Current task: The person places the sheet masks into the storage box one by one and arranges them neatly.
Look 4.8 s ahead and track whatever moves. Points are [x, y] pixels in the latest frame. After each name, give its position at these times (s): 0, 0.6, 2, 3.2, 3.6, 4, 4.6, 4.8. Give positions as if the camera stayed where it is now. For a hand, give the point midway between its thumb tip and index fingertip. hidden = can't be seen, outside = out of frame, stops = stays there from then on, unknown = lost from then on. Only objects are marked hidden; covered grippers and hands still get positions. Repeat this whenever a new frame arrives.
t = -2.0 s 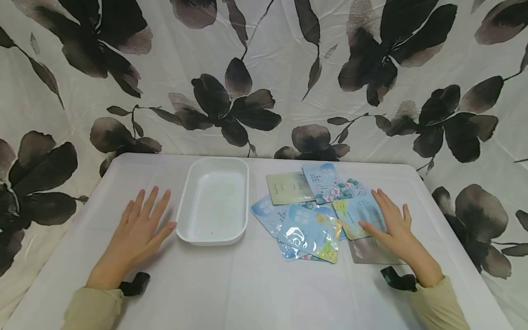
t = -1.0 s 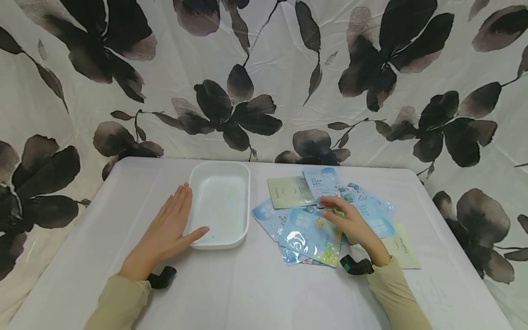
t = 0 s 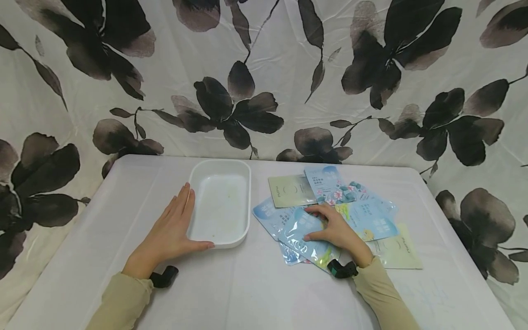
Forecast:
blue sheet mask with yellow flowers: [310, 238] [310, 238] [309, 226] [291, 201] [278, 195] [265, 189] [239, 192] [231, 199]
right hand: [296, 223] [300, 217] [307, 208] [298, 192] [286, 185] [274, 179] [244, 178] [233, 183]

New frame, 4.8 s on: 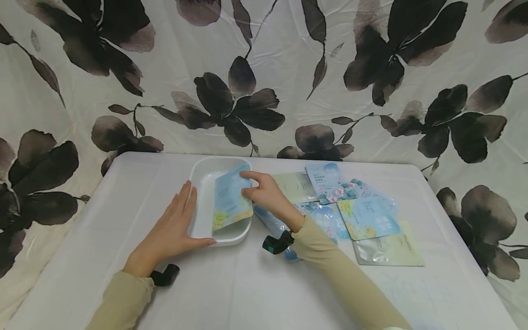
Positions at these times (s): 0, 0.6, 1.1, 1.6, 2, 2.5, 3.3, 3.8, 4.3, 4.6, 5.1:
blue sheet mask with yellow flowers: [233, 197] [222, 201] [218, 203] stops
right hand: [235, 181] [226, 186] [223, 193] [216, 194] [214, 193] [220, 184] [274, 168] [308, 165] [342, 166] [359, 171] [356, 199]

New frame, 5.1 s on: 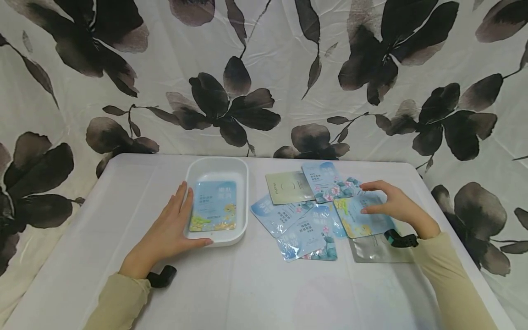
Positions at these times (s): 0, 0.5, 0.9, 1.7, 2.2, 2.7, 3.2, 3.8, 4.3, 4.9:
blue sheet mask with yellow flowers: [364, 215] [364, 216] [366, 216] [372, 220] [374, 220] [377, 215] [378, 211] [373, 203] [361, 195] [341, 191]
right hand: [352, 198] [345, 208] [345, 209] [351, 213] [361, 207] [369, 204] [372, 198] [367, 195] [357, 184] [340, 181]

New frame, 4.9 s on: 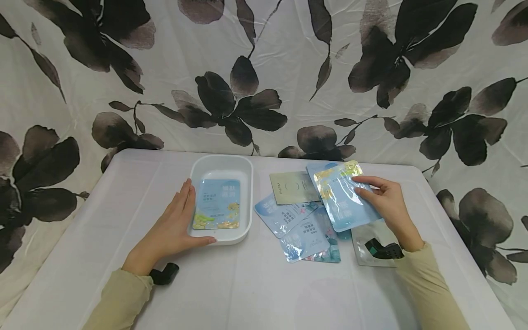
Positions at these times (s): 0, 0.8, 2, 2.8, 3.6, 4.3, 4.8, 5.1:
blue sheet mask with yellow flowers: [347, 195] [317, 186] [264, 183] [230, 195] [215, 200] [214, 205] stops
right hand: [346, 184] [319, 177] [270, 178] [237, 185] [220, 194] [216, 191] [217, 189] [218, 188]

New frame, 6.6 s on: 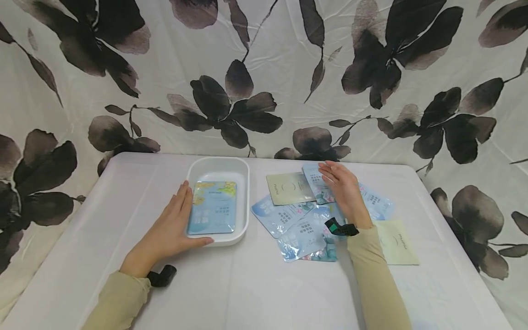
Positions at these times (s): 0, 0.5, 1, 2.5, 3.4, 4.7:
blue sheet mask with pink flowers: [323, 183] [323, 183] [324, 183] [329, 187] [331, 184] [303, 174]
right hand: [319, 164] [325, 174] [317, 179] [325, 184] [331, 179] [306, 174]

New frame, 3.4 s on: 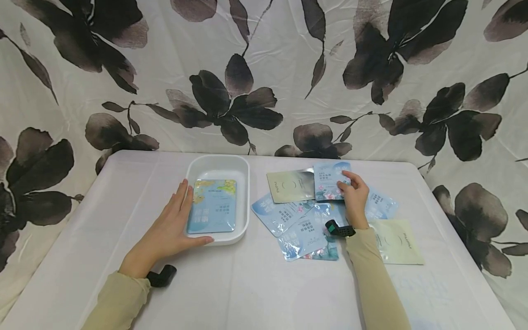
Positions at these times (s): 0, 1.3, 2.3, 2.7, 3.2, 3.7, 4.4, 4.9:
blue sheet mask with pink flowers: [332, 181] [304, 171] [263, 173] [244, 183] [224, 194] [216, 200] [212, 204] [212, 205]
right hand: [332, 176] [307, 171] [270, 173] [249, 182] [228, 191] [217, 198] [216, 195] [217, 191]

